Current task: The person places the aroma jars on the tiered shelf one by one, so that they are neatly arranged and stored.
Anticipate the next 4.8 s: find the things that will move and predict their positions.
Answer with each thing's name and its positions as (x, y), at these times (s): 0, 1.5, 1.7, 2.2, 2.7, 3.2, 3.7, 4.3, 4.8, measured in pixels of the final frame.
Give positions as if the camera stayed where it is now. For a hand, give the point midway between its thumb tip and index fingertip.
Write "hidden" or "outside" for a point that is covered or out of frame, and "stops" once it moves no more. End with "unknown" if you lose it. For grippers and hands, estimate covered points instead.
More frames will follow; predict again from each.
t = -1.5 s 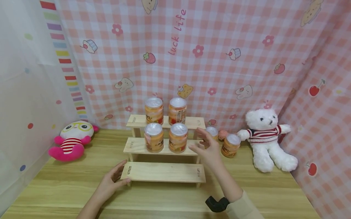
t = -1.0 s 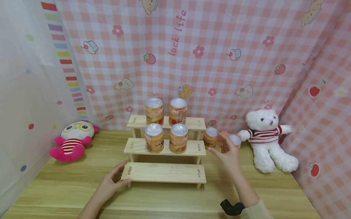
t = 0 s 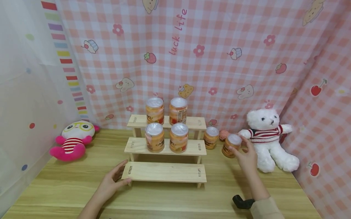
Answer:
orange aroma jar with silver lid: (231, 146) (232, 148) (232, 149) (232, 153) (227, 157) (216, 163) (200, 165) (176, 168) (160, 167)
right hand: (232, 140) (230, 142) (231, 143) (230, 148) (226, 152) (216, 158) (200, 162) (176, 164) (160, 162)

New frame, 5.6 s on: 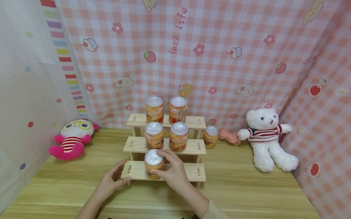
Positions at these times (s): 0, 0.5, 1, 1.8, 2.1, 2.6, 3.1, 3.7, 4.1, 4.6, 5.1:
right hand: (153, 159) (156, 159) (168, 163) (201, 153) (209, 145) (213, 133) (212, 129) stops

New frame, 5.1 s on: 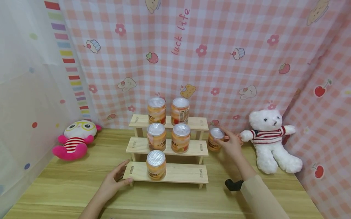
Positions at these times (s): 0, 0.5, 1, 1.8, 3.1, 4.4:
orange aroma jar with silver lid: (216, 139) (218, 142) (221, 148) (218, 158) (185, 168) (180, 168)
right hand: (214, 131) (217, 135) (219, 140) (217, 152) (184, 161) (180, 159)

